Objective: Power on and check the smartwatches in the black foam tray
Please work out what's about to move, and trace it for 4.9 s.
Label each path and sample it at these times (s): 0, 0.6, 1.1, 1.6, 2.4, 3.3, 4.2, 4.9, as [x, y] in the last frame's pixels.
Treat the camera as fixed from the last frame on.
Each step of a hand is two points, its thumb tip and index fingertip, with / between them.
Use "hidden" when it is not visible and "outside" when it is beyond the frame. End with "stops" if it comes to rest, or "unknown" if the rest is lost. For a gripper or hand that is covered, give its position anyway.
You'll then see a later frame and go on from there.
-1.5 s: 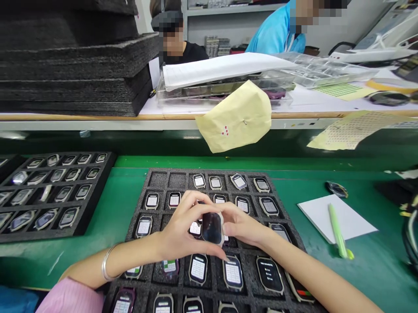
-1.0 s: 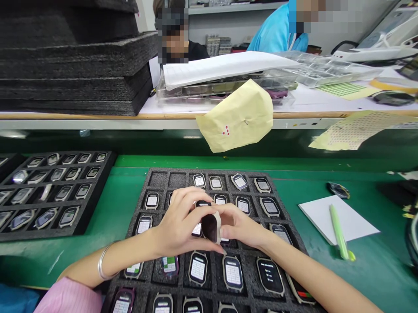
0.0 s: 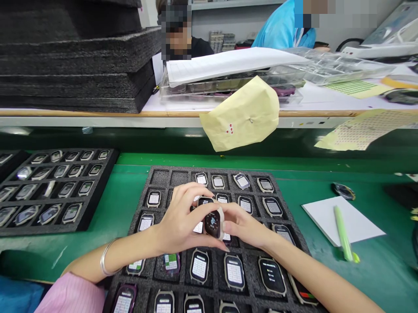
silver square smartwatch: [214, 223] [214, 222] [214, 224] [215, 225] [214, 226] [183, 190] [189, 197] [191, 198]
silver square smartwatch: [204, 202] [205, 202] [206, 202] [205, 203] [206, 204] [217, 196] [219, 195] [222, 202]
left hand: [227, 246]/[220, 207] [228, 247]/[221, 208] [229, 249]/[220, 209] [230, 251]/[222, 210] [230, 252]/[222, 209] [198, 206]/[194, 179] [193, 210]/[201, 180] [195, 208]/[202, 184]
right hand: [221, 226]/[207, 223] [220, 225]/[206, 224] [218, 226]/[207, 226] [217, 228]/[209, 228] [217, 230]/[209, 228] [226, 189]/[216, 170] [220, 192]/[213, 175] [220, 200]/[212, 184]

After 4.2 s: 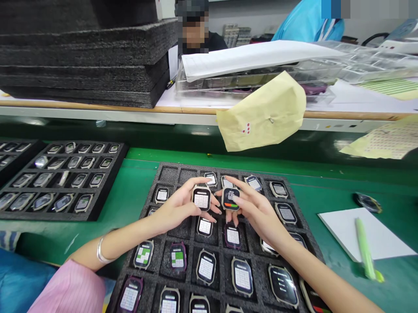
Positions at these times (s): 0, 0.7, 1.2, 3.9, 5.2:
silver square smartwatch: [201, 198] [202, 199] [202, 202] hidden [202, 217]
silver square smartwatch: [231, 198] [235, 206] [236, 209] hidden hidden
left hand: [205, 212]/[214, 181] [207, 210]/[215, 186] [211, 198]/[217, 187] unknown
right hand: [233, 195]/[226, 176] [233, 204]/[225, 186] [239, 202]/[226, 186] unknown

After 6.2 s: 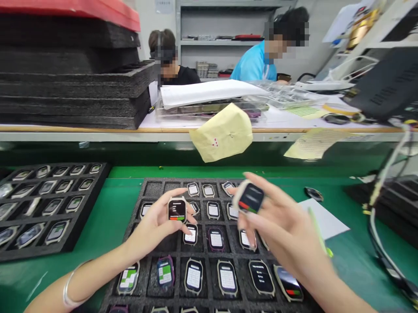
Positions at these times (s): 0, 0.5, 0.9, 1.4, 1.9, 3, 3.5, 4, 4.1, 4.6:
silver square smartwatch: [177, 210] [178, 212] [180, 219] [181, 220] [181, 221] [158, 192] [152, 185] [155, 190] stops
silver square smartwatch: [249, 197] [221, 217] [221, 223] [216, 216] [220, 219] [180, 185] [172, 187] stops
silver square smartwatch: [208, 190] [208, 190] [208, 190] [208, 190] [208, 190] hidden hidden [212, 192] [214, 193] [230, 206]
left hand: [186, 221]/[189, 189] [185, 221]/[187, 191] [187, 231]/[191, 196] [193, 234]/[193, 198] [192, 225]/[195, 201] [170, 201]/[165, 174] [159, 191]/[159, 180] [198, 197]/[197, 190] stops
right hand: [243, 212]/[242, 178] [221, 230]/[214, 195] [218, 223]/[210, 207] [215, 227]/[208, 196] [218, 214]/[208, 200] [181, 193]/[175, 175] [182, 189]/[177, 176] [213, 200]/[209, 190] [213, 201]/[209, 191] [230, 210]/[210, 197]

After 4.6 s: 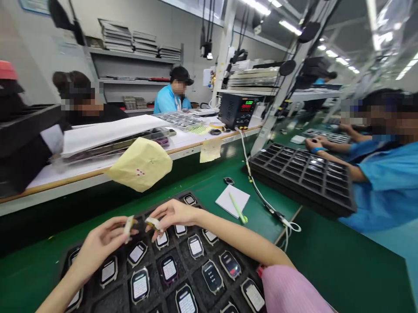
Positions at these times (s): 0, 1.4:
silver square smartwatch: [129, 225] [118, 247]
left hand: [132, 229]/[132, 219] [120, 237]/[129, 225]
right hand: [157, 227]/[147, 223] [147, 215]/[142, 212]

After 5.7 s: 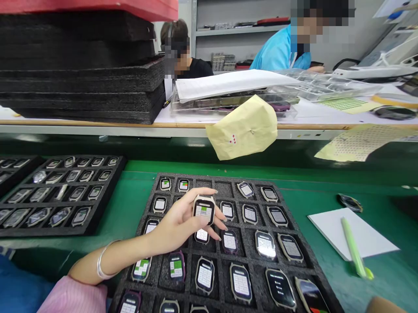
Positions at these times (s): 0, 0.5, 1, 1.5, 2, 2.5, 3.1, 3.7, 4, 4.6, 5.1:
silver square smartwatch: [204, 210] [201, 207] [197, 203] [193, 206] [197, 210] [199, 213] [197, 213] [200, 213] [204, 197] [223, 213] [225, 224]
silver square smartwatch: hidden hidden hidden [232, 220] [233, 222] [234, 216] [233, 223] [232, 214] [222, 188] stops
left hand: [213, 217]/[218, 193] [210, 220]/[214, 188] [206, 218]/[208, 185] [202, 220]/[206, 187] [205, 226]/[209, 192] [213, 230]/[211, 195] [211, 215]/[213, 202] [215, 231]/[212, 193] [211, 206]/[213, 185] [231, 231]/[233, 199] [234, 243]/[238, 210]

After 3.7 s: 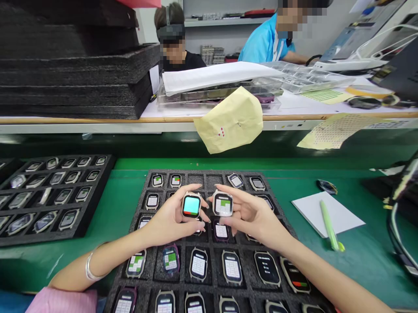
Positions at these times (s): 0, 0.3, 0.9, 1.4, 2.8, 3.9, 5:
silver square smartwatch: [191, 205] [196, 190] [213, 204] [216, 214] [218, 217] [200, 180] hidden
silver square smartwatch: [223, 204] [214, 180] stops
silver square smartwatch: [236, 180] [236, 180] [236, 180] [236, 180] [236, 180] [236, 180] [221, 188]
silver square smartwatch: [257, 183] [257, 183] [257, 183] [257, 183] [257, 183] [261, 184] [277, 191]
left hand: [206, 221]/[203, 185] [203, 198]/[204, 177] [221, 220]/[223, 189] [224, 230]/[227, 199] [226, 234]/[229, 203] [211, 185]/[206, 177] [227, 199]/[223, 183]
right hand: [221, 215]/[215, 182] [215, 186]/[210, 172] [240, 187]/[232, 181] [225, 214]/[211, 206] [229, 208]/[219, 195] [261, 187]/[251, 177] [270, 196]/[261, 179]

